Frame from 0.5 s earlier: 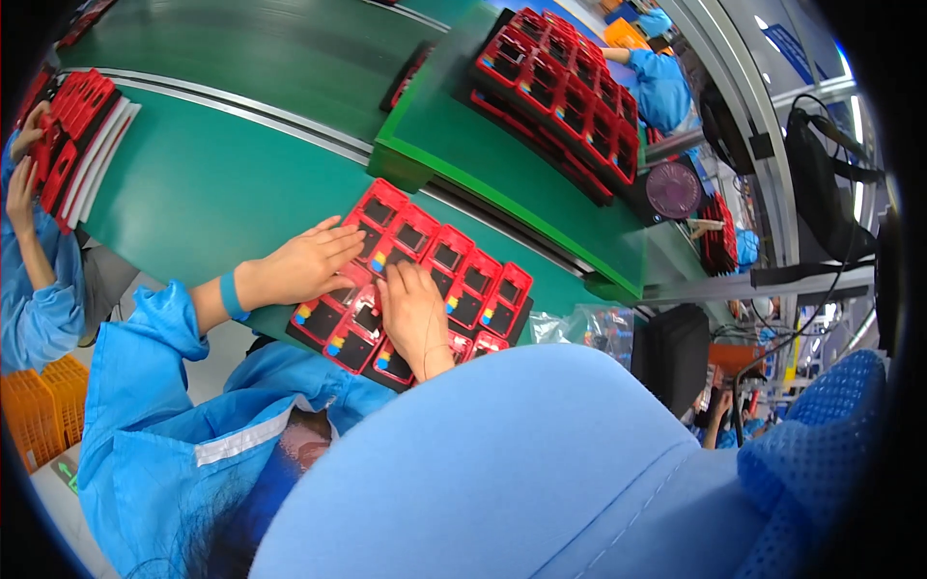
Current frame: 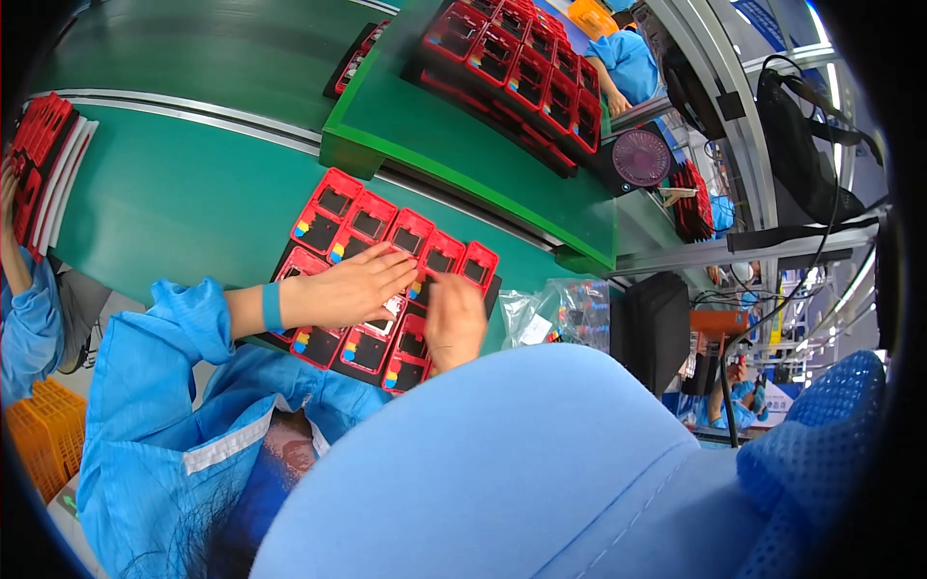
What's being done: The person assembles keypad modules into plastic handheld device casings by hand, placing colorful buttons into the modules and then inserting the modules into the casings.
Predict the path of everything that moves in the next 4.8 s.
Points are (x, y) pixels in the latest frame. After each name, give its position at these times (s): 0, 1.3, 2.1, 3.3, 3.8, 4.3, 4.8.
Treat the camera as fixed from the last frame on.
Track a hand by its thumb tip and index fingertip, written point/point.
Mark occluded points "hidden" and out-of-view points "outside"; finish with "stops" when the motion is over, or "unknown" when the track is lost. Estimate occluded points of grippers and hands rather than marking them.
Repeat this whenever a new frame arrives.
black tray of red casings: (384, 284) (383, 292) (379, 290) (523, 81) (523, 52) (536, 50) (536, 50)
clear plastic bag with white label: (558, 316) (558, 316) (558, 316) (558, 316) (558, 316) (558, 316) (575, 335)
left hand: (387, 317)/(412, 272) (438, 347)/(465, 302) (279, 274)/(276, 228) (453, 9)/outside outside (463, 212)/(499, 214) (545, 326)/(557, 310)
right hand: (436, 292)/(442, 280) (438, 363)/(494, 328) (466, 320)/(512, 299) (633, 162)/(628, 148) (620, 117)/(617, 113) (567, 358)/(570, 343) (602, 319)/(624, 296)

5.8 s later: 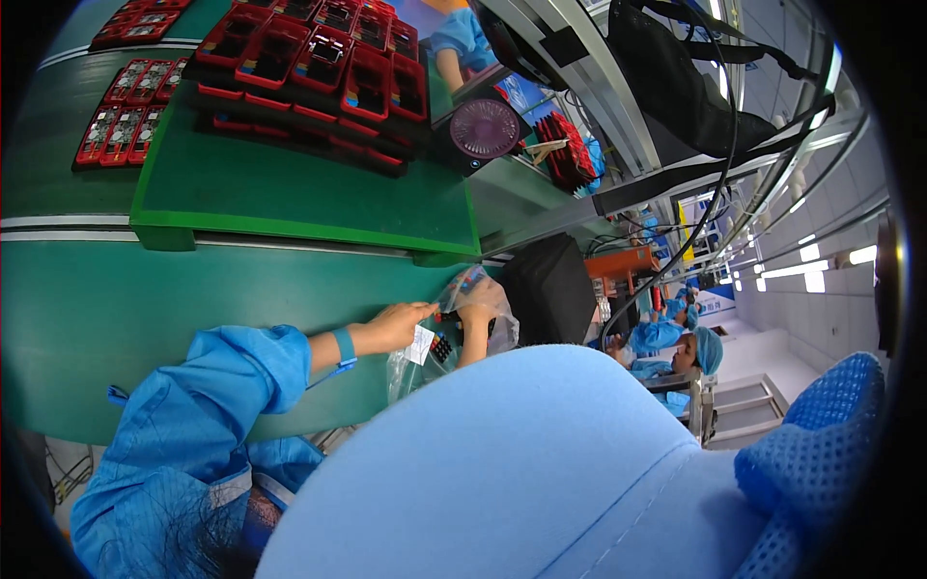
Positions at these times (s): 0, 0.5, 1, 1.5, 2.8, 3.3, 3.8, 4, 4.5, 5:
clear plastic bag with white label: (452, 324) (448, 326) (440, 335) (431, 338) (358, 361) (358, 361) (358, 361) (358, 361) (358, 361) hidden
stack of black keypads with colorful buttons: (463, 298) (457, 299) (440, 316) (433, 324) (277, 366) (240, 358) (226, 366) (234, 368) (235, 362) (220, 374)
left hand: (409, 326)/(438, 303) (410, 326)/(432, 303) (438, 311)/(444, 294) (429, 285)/(433, 286) (252, 324)/(284, 321) (214, 336)/(240, 332) (217, 338)/(233, 340) (217, 336)/(234, 339) (174, 351)/(221, 330) (228, 399)/(228, 340)
right hand: (455, 282)/(485, 280) (447, 298)/(468, 280) (429, 322)/(447, 288) (430, 334)/(441, 298) (264, 392)/(297, 324) (227, 388)/(255, 317) (216, 388)/(238, 328) (219, 395)/(246, 328) (226, 377)/(219, 368) (217, 384)/(210, 387)

